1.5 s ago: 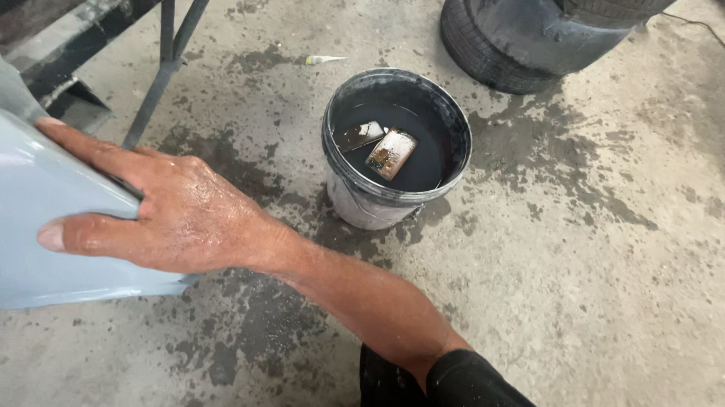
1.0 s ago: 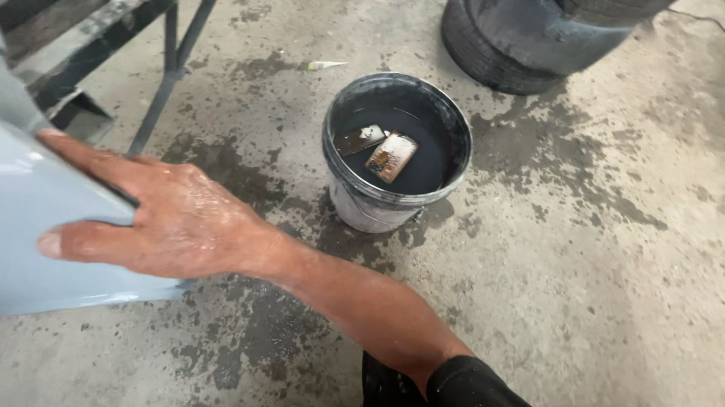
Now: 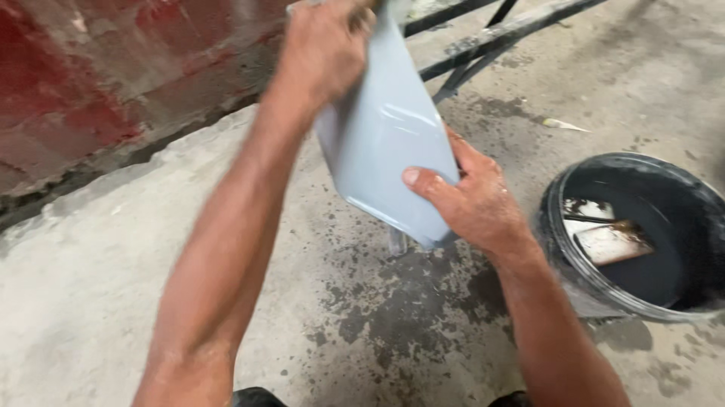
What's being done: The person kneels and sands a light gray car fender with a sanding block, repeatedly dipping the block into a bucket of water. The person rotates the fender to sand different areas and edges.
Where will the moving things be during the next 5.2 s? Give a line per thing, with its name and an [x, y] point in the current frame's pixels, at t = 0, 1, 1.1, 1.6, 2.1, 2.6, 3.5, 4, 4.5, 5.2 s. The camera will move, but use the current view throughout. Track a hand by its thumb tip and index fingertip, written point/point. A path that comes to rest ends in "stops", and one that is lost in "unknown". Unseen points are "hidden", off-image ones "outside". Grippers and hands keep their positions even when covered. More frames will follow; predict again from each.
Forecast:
folded black and yellow sandpaper: [365, 14] [320, 39] [343, 84] [356, 133] [396, 191] [402, 128] [518, 213] [451, 228] [472, 201] [348, 169]
light gray car fender: [379, 130] [392, 83] [389, 76] [382, 80] [377, 86] [376, 80] [384, 83] [386, 90] [391, 88] [353, 66]
left hand: [364, 32]/[377, 17] [330, 76]/[330, 61] [342, 116]/[338, 87] [340, 142]/[331, 102] [388, 210]/[378, 155] [374, 175]/[381, 122] [410, 248]/[385, 165] [300, 113]/[318, 124] [338, 118]/[361, 118] [331, 120]/[353, 127]
right hand: [414, 174]/[419, 127] [424, 169]/[440, 136] [423, 169]/[440, 134] [423, 169]/[438, 134] [422, 165]/[433, 135] [451, 141]/[438, 144] [501, 215]/[493, 188] [441, 197]/[459, 199] [442, 206]/[476, 204] [394, 188]/[387, 168]

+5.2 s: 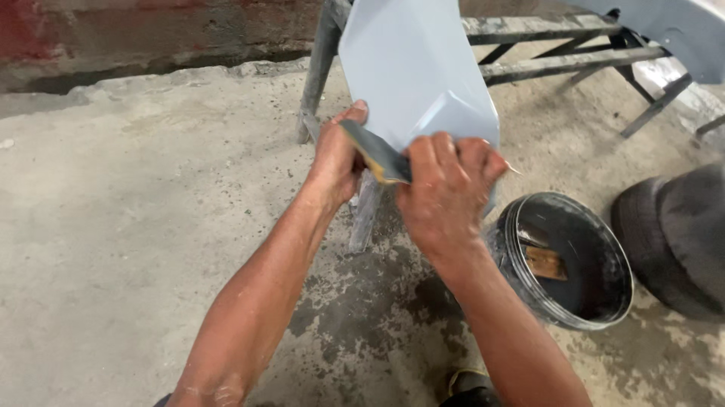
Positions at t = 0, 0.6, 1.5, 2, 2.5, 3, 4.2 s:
folded black and yellow sandpaper: [379, 155] [371, 162] [346, 131] [359, 159] [381, 171] [411, 121] [432, 213]
light gray car fender: [408, 62] [412, 24] [412, 78] [406, 62] [412, 5] [408, 15] [412, 66]
right hand: [416, 182]/[421, 163] [398, 173]/[400, 155] [383, 161]/[395, 141] [393, 165]/[395, 148] [407, 177]/[414, 161] [431, 143]/[440, 137] [457, 211]/[455, 199]

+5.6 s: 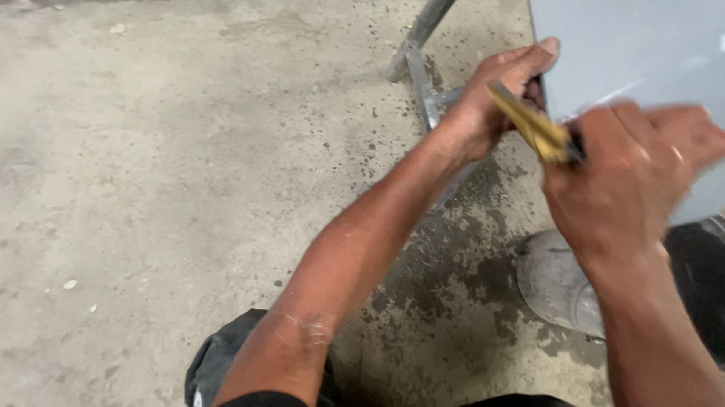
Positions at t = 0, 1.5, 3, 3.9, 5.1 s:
folded black and yellow sandpaper: [542, 130] [609, 304] [634, 307] outside outside
light gray car fender: hidden [496, 39] [539, 34] [539, 34] [565, 30]
left hand: [550, 49]/[551, 73] [565, 187]/[537, 229] [526, 156]/[477, 97] outside outside
right hand: [582, 143]/[588, 159] [583, 323]/[602, 326] [657, 294]/[624, 280] outside outside

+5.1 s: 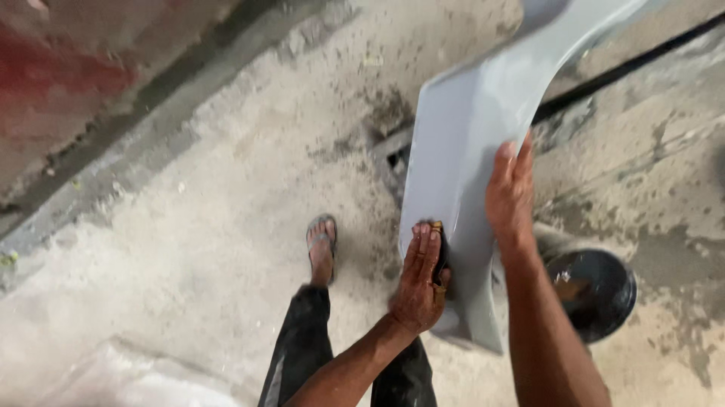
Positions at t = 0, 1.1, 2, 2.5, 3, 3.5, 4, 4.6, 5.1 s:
folded black and yellow sandpaper: [436, 256] [441, 255] [428, 232] [431, 215] [451, 210] [477, 168] [484, 145] [442, 186] [436, 229]
light gray car fender: [476, 141] [492, 132] [488, 130] [489, 131] [490, 133] [499, 123] [507, 119] [496, 132] [501, 135]
left hand: [452, 254]/[440, 216] [460, 255]/[441, 215] [429, 223]/[424, 193] [432, 211]/[430, 184] [459, 210]/[449, 173] [482, 184]/[477, 143] [477, 181]/[469, 139] [439, 208]/[433, 180] [439, 224]/[434, 194]
right hand: [510, 150]/[524, 130] [514, 146]/[529, 130] [517, 147]/[529, 129] [515, 148]/[531, 130] [516, 149]/[534, 139] [516, 153]/[531, 137] [515, 154]/[529, 136] [520, 155]/[540, 141] [527, 153]/[558, 151]

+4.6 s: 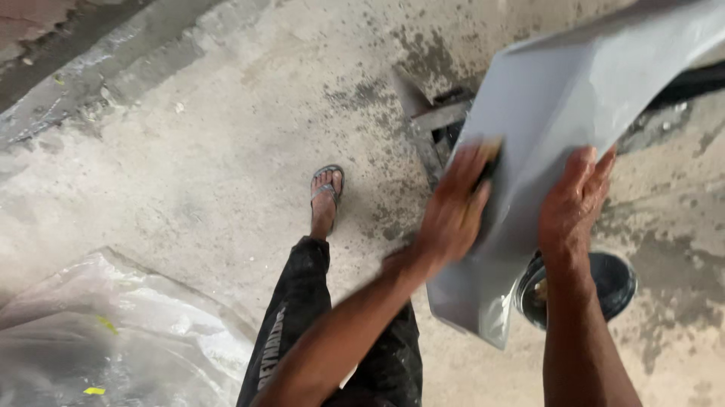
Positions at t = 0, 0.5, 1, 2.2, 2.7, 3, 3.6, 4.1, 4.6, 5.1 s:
folded black and yellow sandpaper: [485, 170] [467, 215] [474, 287] [564, 158] [521, 209] [591, 77] [512, 136] [488, 102] [449, 215] [415, 228]
light gray car fender: [555, 113] [557, 117] [556, 126] [556, 110] [556, 120] [576, 132] [558, 122] [545, 139] [540, 145] [534, 160]
left hand: [476, 194]/[475, 159] [472, 211]/[473, 175] [482, 285]/[483, 241] [536, 168]/[557, 124] [513, 203]/[543, 159] [589, 94]/[600, 41] [506, 158]/[503, 119] [481, 128]/[487, 106] [450, 227]/[440, 201] [427, 235]/[414, 218]
right hand: [587, 152]/[608, 136] [593, 151]/[622, 150] [590, 157]/[617, 147] [604, 157]/[584, 129] [606, 154]/[600, 129] [607, 160]/[597, 136] [613, 158]/[600, 138] [616, 157]/[605, 137] [611, 161]/[623, 154] [608, 162]/[625, 151]

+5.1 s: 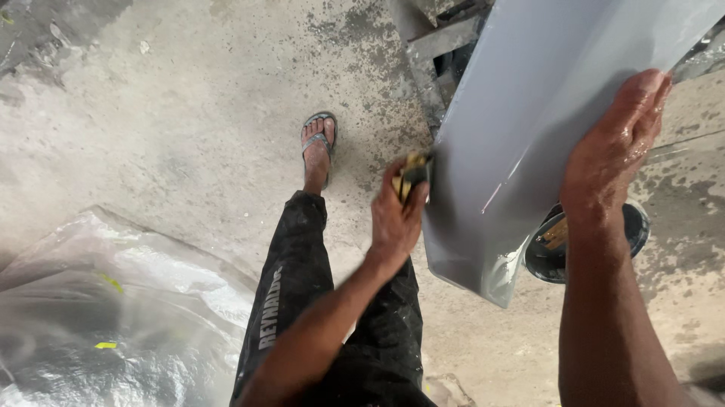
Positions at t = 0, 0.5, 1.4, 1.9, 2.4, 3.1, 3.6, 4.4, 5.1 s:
folded black and yellow sandpaper: [412, 176] [418, 175] [432, 159] [457, 111] [436, 152] [451, 124] [496, 46] [492, 120] [487, 203]
light gray car fender: [555, 90] [545, 95] [550, 82] [560, 66] [563, 61] [553, 73] [557, 85] [558, 86] [576, 47]
left hand: [425, 184]/[412, 166] [417, 174]/[413, 168] [428, 157]/[430, 137] [451, 109]/[452, 90] [428, 148]/[434, 129] [425, 151]/[437, 121] [469, 57]/[473, 40] [498, 2]/outside [499, 208]/[503, 152]
right hand: [651, 86]/[669, 75] [647, 92]/[677, 76] [636, 98]/[668, 67] [650, 81]/[659, 52] [642, 83]/[653, 72] [641, 89]/[633, 76] [650, 87]/[668, 76] [649, 87]/[665, 75] [648, 79]/[652, 59]

